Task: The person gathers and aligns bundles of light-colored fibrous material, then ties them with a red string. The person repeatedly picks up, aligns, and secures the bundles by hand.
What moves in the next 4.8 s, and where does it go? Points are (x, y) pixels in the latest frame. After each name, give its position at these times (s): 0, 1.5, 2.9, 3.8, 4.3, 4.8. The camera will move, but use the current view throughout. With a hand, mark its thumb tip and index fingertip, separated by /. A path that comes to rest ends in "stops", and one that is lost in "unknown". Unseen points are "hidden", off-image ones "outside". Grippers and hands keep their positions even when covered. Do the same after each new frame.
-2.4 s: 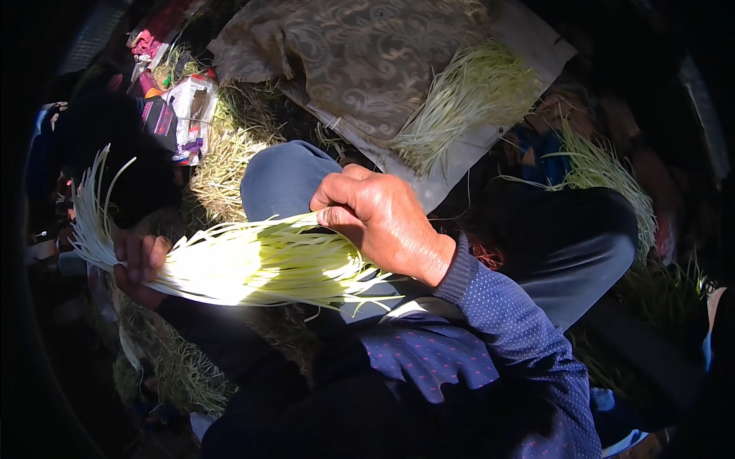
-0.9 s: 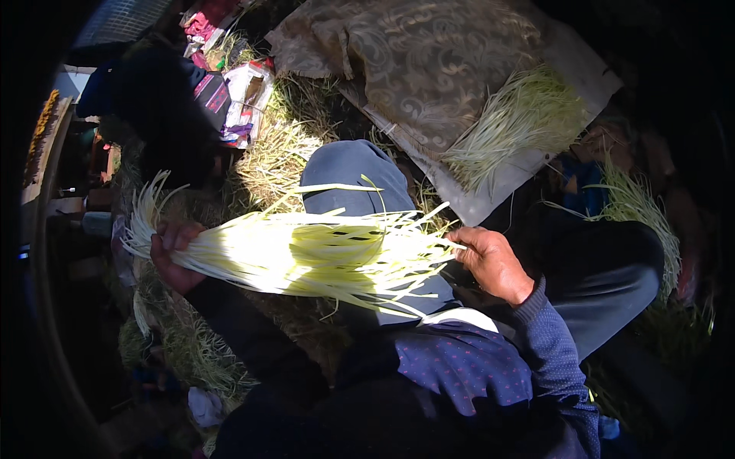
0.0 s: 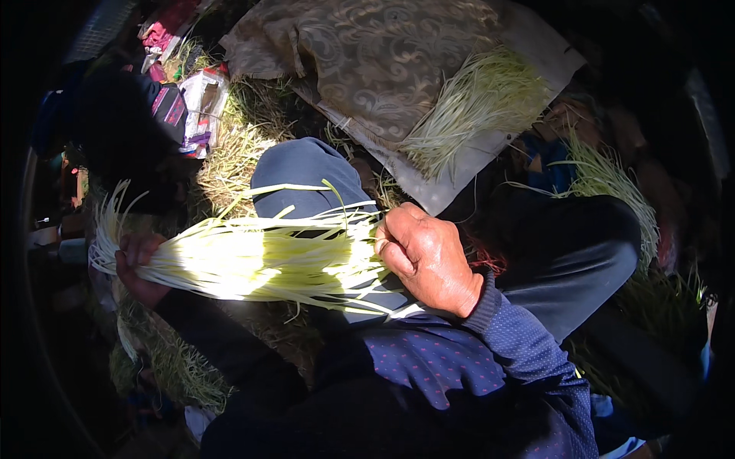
bundle of pale yellow chives: (235, 262) (247, 254) (257, 240) stops
left hand: (118, 256)/(123, 247) (124, 246)/(131, 252) (137, 238)/(153, 245) (130, 244)/(146, 249) (139, 237)/(153, 243) (138, 238)/(149, 247)
right hand: (386, 246)/(393, 243) (399, 217)/(397, 222) (454, 260)/(453, 256) (376, 289)/(386, 276) (390, 278)/(403, 278) (397, 293)/(383, 275)

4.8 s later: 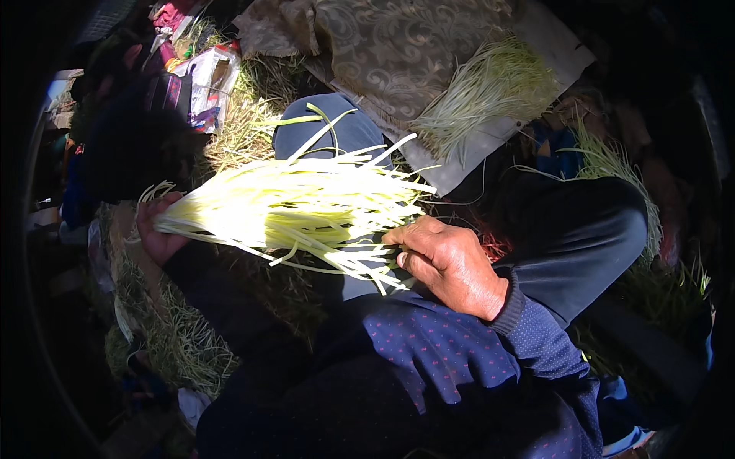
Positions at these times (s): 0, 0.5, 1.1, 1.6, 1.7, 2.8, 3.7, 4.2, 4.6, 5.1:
bundle of pale yellow chives: (264, 204) (264, 201) (272, 206) (273, 203) (276, 203) (271, 206) (260, 224) (242, 261) (235, 281) (236, 300)
left hand: (141, 204)/(152, 213) (141, 200)/(152, 209) (143, 206)/(155, 215) (139, 200)/(153, 211) (138, 202)/(154, 209) (144, 205)/(156, 212) (121, 233)/(128, 224) (114, 289)/(107, 258) (130, 333)/(120, 303) (138, 360)/(128, 338)
right hand: (407, 261)/(394, 241) (368, 254)/(369, 242) (474, 262)/(479, 257) (384, 283)/(390, 271) (402, 277)/(408, 269) (435, 225)/(437, 208) (458, 236)/(451, 211) (423, 189)/(412, 165) (448, 228)/(431, 215) (358, 241)/(330, 229)

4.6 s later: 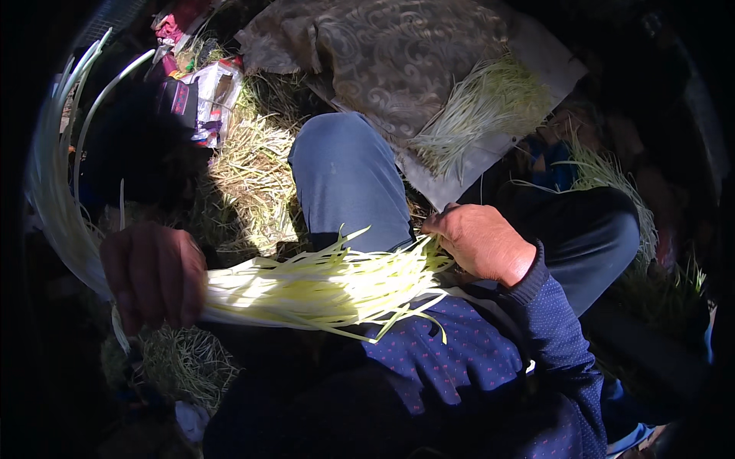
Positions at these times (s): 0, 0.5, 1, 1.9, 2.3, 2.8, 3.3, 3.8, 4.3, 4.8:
bundle of pale yellow chives: (247, 293) (248, 311) (256, 300) (255, 224) (252, 222) (255, 216) (263, 206) (252, 149) (452, 96) (521, 147)
left hand: (139, 341)/(131, 311) (148, 368)/(140, 346) (143, 358)/(136, 328) (111, 204)/(119, 212) (120, 197)/(124, 195) (126, 193)/(135, 201) (134, 185)/(142, 178) (107, 102)/(114, 111) (474, 115)/(478, 107) (511, 206)/(517, 205)
right hand: (448, 243)/(432, 231) (363, 256)/(336, 244) (403, 247)/(407, 244) (443, 210)/(446, 196) (400, 179)/(376, 154) (448, 180)/(447, 187) (417, 234)/(414, 222) (493, 226)/(489, 204) (533, 122)/(494, 102) (597, 136)/(495, 78)

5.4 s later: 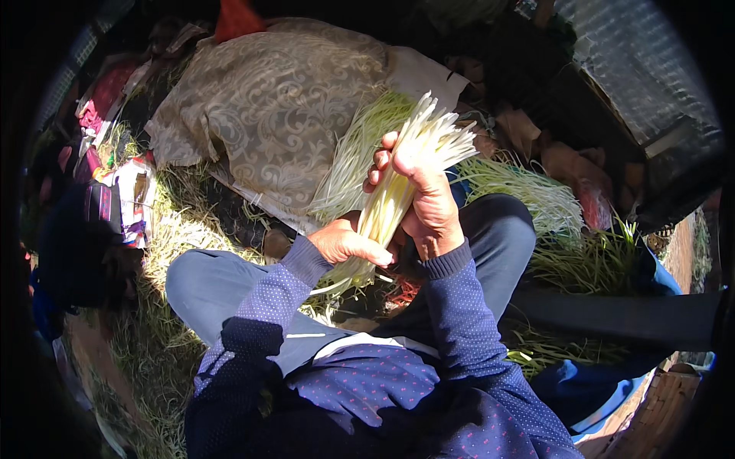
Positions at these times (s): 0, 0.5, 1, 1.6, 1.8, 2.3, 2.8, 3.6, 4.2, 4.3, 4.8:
bundle of pale yellow chives: (393, 195) (375, 206) (345, 177) (234, 248) (223, 235) (274, 211) (343, 191) (425, 52) (377, 155) (375, 157) (367, 163)
left hand: (388, 257)/(397, 240) (325, 180)/(338, 136) (291, 249)/(355, 238) (198, 229)/(235, 211) (202, 226)/(229, 207) (287, 213)/(283, 197) (357, 186)/(354, 169) (296, 172)/(296, 168) (318, 188)/(315, 184) (313, 183)/(311, 186) (297, 179)/(297, 179)
right hand: (400, 156)/(385, 139) (357, 185)/(351, 167) (299, 168)/(306, 144) (229, 318)/(220, 302) (258, 321)/(226, 299) (272, 317)/(285, 254) (325, 258)/(322, 247) (441, 38)/(429, 38) (359, 190)/(360, 190) (354, 193)/(354, 194) (338, 197)/(337, 198)

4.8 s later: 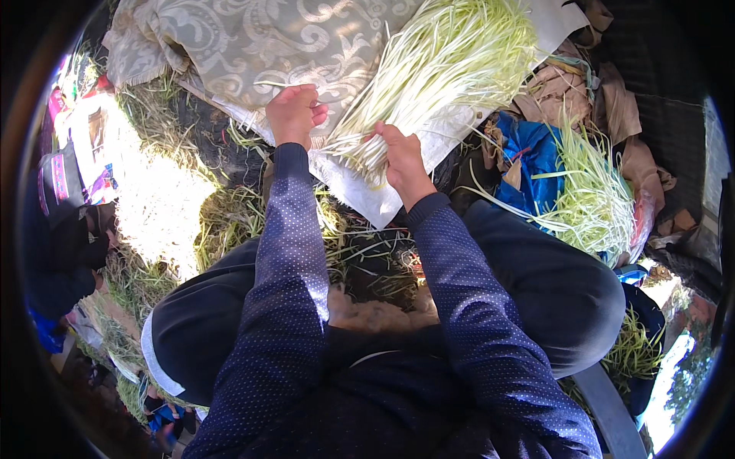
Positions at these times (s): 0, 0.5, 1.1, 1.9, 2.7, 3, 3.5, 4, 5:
left hand: (314, 90)/(314, 88) (333, 94)/(324, 76) (375, 114)/(376, 103) (370, 115)/(373, 105) (342, 149)/(342, 139) (343, 142)/(345, 131) (314, 73)/(339, 71) (333, 72)/(339, 61) (384, 57)/(381, 49)
right hand: (376, 123)/(373, 122) (366, 124)/(373, 131) (369, 132)/(371, 128) (377, 129)/(378, 137) (374, 132)/(376, 142) stops

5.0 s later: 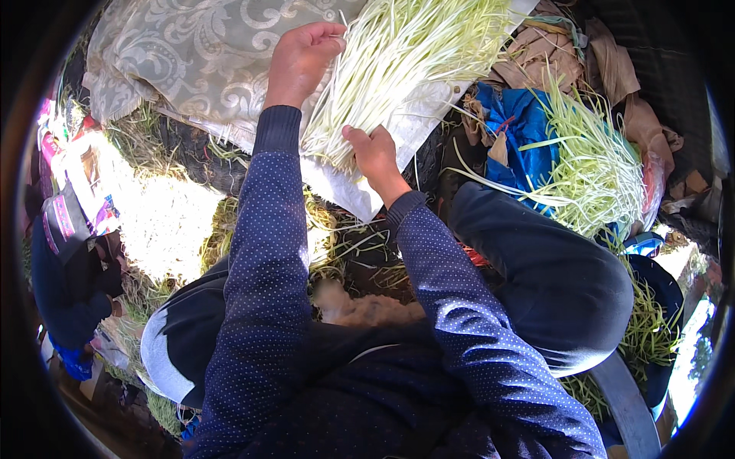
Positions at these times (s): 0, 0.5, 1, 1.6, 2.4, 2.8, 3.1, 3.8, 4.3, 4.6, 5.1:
left hand: (339, 47)/(337, 39) (343, 104)/(337, 105) (343, 103)/(342, 101) (329, 96)/(328, 99) (333, 118)/(333, 116) (296, 132)/(296, 132) (297, 145)/(296, 152) (235, 168)/(218, 162) (283, 138)/(282, 132) (307, 143)/(308, 141) (311, 143)/(310, 143)
right hand: (348, 128)/(353, 134) (348, 127)/(350, 132) (348, 127)/(350, 132) (346, 128)/(348, 134) (345, 130)/(358, 138) (352, 128)/(368, 143) (350, 128)/(359, 144) (338, 129)/(354, 137) (338, 127)/(353, 138) (336, 131)/(353, 145) (331, 136)/(346, 151)

